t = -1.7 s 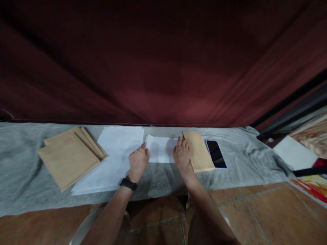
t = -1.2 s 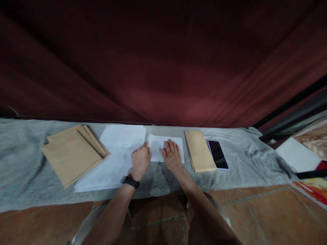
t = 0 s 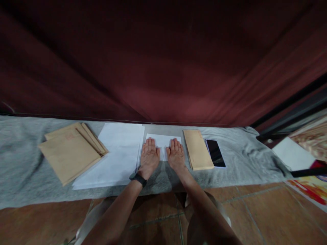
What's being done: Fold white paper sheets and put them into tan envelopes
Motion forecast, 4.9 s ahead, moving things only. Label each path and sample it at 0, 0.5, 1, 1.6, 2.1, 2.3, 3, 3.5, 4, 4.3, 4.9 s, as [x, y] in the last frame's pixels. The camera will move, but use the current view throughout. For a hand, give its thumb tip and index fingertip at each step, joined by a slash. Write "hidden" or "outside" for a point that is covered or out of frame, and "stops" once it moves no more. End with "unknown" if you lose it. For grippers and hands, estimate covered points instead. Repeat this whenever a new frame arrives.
left hand: [158, 150]/[153, 141] [156, 150]/[151, 141] [158, 150]/[155, 140] [160, 144]/[156, 136] [156, 147]/[153, 138] [155, 147]/[153, 138] [158, 149]/[157, 138] [159, 149]/[157, 139] [157, 151]/[155, 141] [162, 157]/[163, 145] [158, 155]/[157, 144]
right hand: [168, 149]/[173, 140] [165, 146]/[167, 138] [169, 146]/[171, 138] [169, 146]/[173, 138] [164, 146]/[167, 137] [159, 147]/[161, 140] [170, 148]/[174, 140] [170, 148]/[176, 140] [171, 149]/[178, 141] [168, 149]/[171, 140] [169, 151]/[173, 142]

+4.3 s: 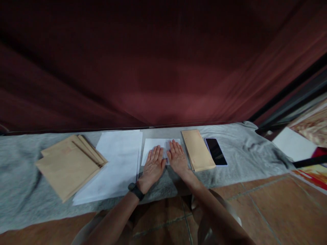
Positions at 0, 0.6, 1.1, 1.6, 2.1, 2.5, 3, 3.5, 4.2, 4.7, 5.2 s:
folded white paper sheet: [162, 152] [163, 151] [163, 152] [164, 150] [162, 153] [160, 158] stops
left hand: [163, 161]/[163, 149] [158, 159]/[156, 148] [165, 164]/[165, 155] [164, 157]/[162, 148] [139, 142]/[142, 136] [169, 162]/[173, 154] [162, 160]/[166, 151] [153, 157]/[152, 148] [148, 154]/[153, 145] [160, 153]/[160, 144] [160, 155]/[156, 143]
right hand: [168, 153]/[170, 143] [169, 154]/[172, 144] [178, 150]/[182, 143] [176, 146]/[176, 147] [171, 165]/[166, 166] [169, 176]/[165, 176] [164, 158]/[160, 150] [167, 153]/[166, 144] [168, 153]/[167, 144] [163, 159]/[161, 149] [170, 152]/[170, 143]

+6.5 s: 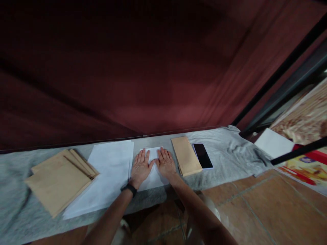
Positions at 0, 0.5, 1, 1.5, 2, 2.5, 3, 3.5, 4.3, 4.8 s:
left hand: [153, 161]/[148, 152] [153, 180]/[153, 169] [153, 185]/[152, 173] [153, 186]/[152, 172] [159, 171]/[159, 160] [150, 161]/[148, 152] [157, 187]/[158, 177] [163, 197]/[166, 182] [159, 175]/[160, 164] [151, 179]/[148, 167]
right hand: [156, 160]/[158, 151] [157, 160]/[159, 151] [157, 160]/[159, 151] [152, 166]/[153, 157] [161, 179]/[161, 167] [159, 178]/[161, 166] [148, 172]/[144, 166] [148, 156]/[145, 150] [161, 188]/[159, 176] [160, 185]/[158, 174]

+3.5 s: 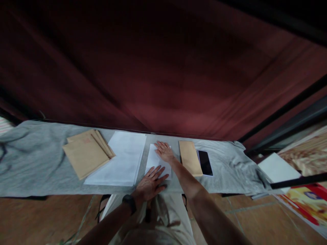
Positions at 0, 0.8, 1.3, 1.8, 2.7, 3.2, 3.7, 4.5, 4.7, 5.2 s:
left hand: [164, 188]/[169, 176] [163, 169]/[165, 160] [156, 171]/[155, 160] [156, 172]/[156, 161] [159, 156]/[159, 148] [158, 169]/[160, 159] [159, 170]/[158, 159] [155, 176]/[153, 164] stops
right hand: [156, 151]/[155, 145] [163, 181]/[164, 170] [163, 178]/[163, 168] [164, 171]/[166, 162] [165, 170]/[167, 161] [161, 159]/[162, 151] [165, 158]/[167, 151] [166, 176]/[170, 166] [166, 175]/[170, 166] [169, 156]/[171, 151]

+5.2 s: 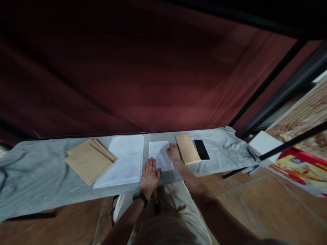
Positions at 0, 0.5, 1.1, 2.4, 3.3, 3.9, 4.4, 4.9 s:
folded white paper sheet: [160, 156] [160, 152] [159, 147] [162, 159] stops
left hand: [158, 169]/[155, 160] [158, 169]/[154, 158] [147, 167]/[146, 159] [174, 157]/[176, 152] [166, 171]/[167, 162] [165, 173]/[167, 165] [164, 173]/[167, 164] [164, 158]/[162, 150]

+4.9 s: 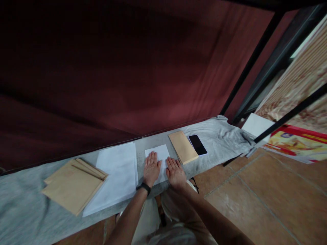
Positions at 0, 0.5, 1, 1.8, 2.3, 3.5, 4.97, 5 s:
folded white paper sheet: [158, 164] [159, 164] [159, 164] [159, 171] [157, 164] stops
left hand: [160, 162]/[157, 154] [157, 177]/[154, 167] [155, 182]/[160, 173] [151, 190]/[156, 184] [149, 176]/[150, 177] [149, 173]/[150, 176] [148, 165]/[145, 163] [149, 165]/[147, 162]
right hand: [167, 170]/[166, 160] [167, 169]/[166, 160] [169, 170]/[167, 162] [175, 175]/[169, 174] [171, 167]/[170, 169] [171, 162]/[170, 165] [161, 166]/[159, 158] [161, 166]/[159, 158]

